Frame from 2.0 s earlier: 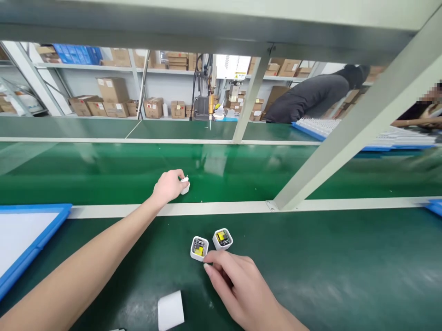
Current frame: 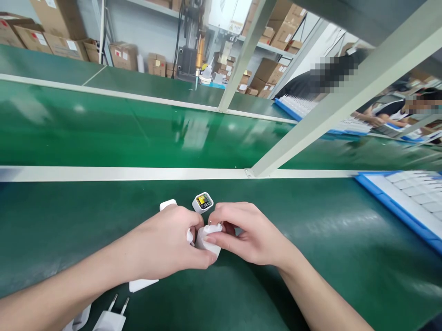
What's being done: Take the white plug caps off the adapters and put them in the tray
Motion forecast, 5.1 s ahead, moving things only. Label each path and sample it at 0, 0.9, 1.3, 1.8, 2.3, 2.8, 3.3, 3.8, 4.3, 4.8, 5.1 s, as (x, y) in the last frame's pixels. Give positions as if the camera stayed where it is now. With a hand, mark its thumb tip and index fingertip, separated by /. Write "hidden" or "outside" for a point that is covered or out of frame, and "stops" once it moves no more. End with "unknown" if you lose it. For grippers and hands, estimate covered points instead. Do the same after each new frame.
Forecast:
white adapter body: (208, 243) (195, 251) (188, 249) (181, 248) (167, 181) (160, 141) stops
white two-pin plug cap: (213, 229) (187, 240) (181, 241) (176, 243) (168, 172) (161, 132) stops
white adapter body: hidden hidden outside outside outside outside (98, 154) (223, 185) (208, 218) (184, 237) (180, 244)
left hand: (208, 254)/(196, 253) (192, 265)/(198, 258) (190, 262)/(194, 255) (189, 263)/(191, 254) (174, 198)/(168, 193) (110, 138)/(90, 130) (114, 148)/(106, 153) (170, 181)/(161, 179) (165, 169)/(158, 176) (174, 164)/(166, 179) (212, 209)/(205, 191)
right hand: (205, 235)/(216, 238) (196, 252)/(210, 250) (203, 248)/(207, 256) (200, 250)/(207, 261) (233, 193)/(225, 184) (212, 196)/(210, 187) (215, 197)/(211, 192) (222, 186)/(219, 173) (208, 225)/(206, 197) (192, 243)/(180, 239) (195, 231)/(190, 205)

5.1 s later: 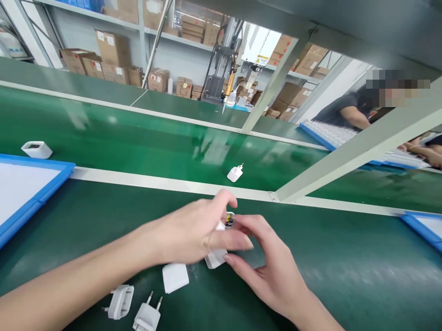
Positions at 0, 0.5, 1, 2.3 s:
white adapter body: (215, 257) (224, 254) (230, 257) (225, 256)
white two-pin plug cap: (220, 226) (243, 237) hidden (208, 232)
left hand: (255, 229)/(239, 212) (239, 271)/(222, 252) (223, 266)/(224, 251) (228, 273)/(223, 251)
right hand: (228, 247)/(226, 223) (241, 235)/(241, 244) (249, 236)/(258, 249) (233, 255)/(237, 262)

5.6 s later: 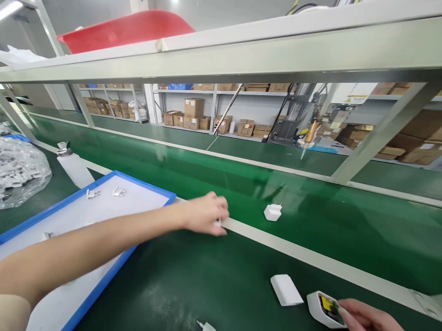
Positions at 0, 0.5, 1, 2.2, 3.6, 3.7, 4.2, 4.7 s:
white adapter body: (233, 298) (233, 298) (233, 298) hidden outside outside outside outside
white two-pin plug cap: (119, 192) (119, 192) hidden outside outside outside outside outside
white adapter body: (218, 222) (237, 276) stops
left hand: (220, 233)/(217, 224) (184, 226)/(188, 208) (162, 192)/(161, 196) outside outside outside outside outside

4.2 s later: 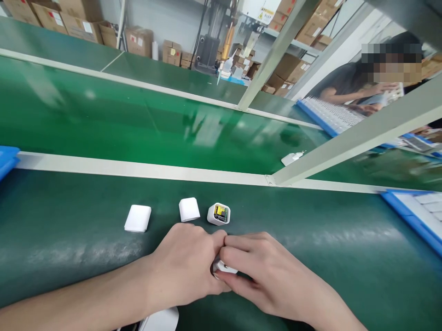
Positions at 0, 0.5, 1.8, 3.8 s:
white adapter body: (218, 268) (237, 266) (228, 251) (169, 141)
white two-pin plug cap: (227, 267) (234, 243) (226, 232) (174, 134)
white adapter body: (189, 210) (189, 210) (189, 210) (201, 250)
left hand: (222, 274)/(214, 259) (250, 296)/(225, 269) (240, 277)/(229, 247) (68, 106)/(69, 100)
right hand: (221, 268)/(239, 281) (260, 247)/(250, 239) (264, 237)/(247, 206) (196, 262)/(196, 236)

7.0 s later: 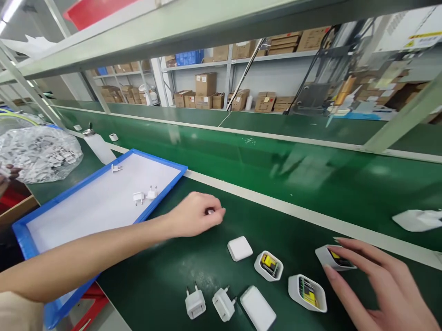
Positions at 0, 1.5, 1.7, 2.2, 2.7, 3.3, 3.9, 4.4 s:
white adapter body: (307, 292) (307, 292) (313, 311) (316, 277) (314, 280) (312, 280) (314, 284) (311, 281)
white two-pin plug cap: (209, 211) (343, 282) (345, 279) (350, 274) (332, 272) (334, 279) (331, 280) (326, 276)
left hand: (221, 210)/(214, 222) outside/(332, 292) outside/(304, 301) (320, 297)/(299, 267) (318, 298)/(306, 275) (314, 303)/(306, 281) (324, 313)/(306, 281) (325, 312)/(307, 282)

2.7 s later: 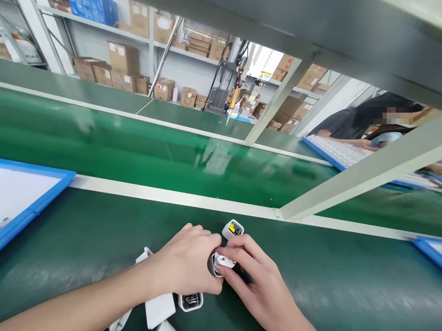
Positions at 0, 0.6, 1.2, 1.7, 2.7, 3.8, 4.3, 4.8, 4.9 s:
white adapter body: (215, 265) (214, 265) (214, 270) (212, 268) (215, 262) (230, 263) (210, 212) (166, 167) (166, 167)
white two-pin plug cap: (224, 260) (226, 266) (223, 271) (220, 266) (225, 261) (230, 242) (212, 202) (167, 161) (167, 161)
left hand: (217, 278)/(210, 261) (215, 284)/(210, 266) (221, 290)/(209, 267) (222, 289)/(210, 267) (222, 281)/(211, 263) (239, 273)/(224, 263) (214, 223)/(198, 216) (141, 160)/(135, 154) (136, 161)/(133, 161)
right hand: (225, 262)/(217, 258) (221, 273)/(219, 259) (223, 278)/(221, 275) (216, 287)/(212, 260) (224, 262)/(229, 265) (222, 279)/(224, 246) (230, 258)/(232, 226) (221, 263)/(220, 233) (213, 284)/(208, 248)

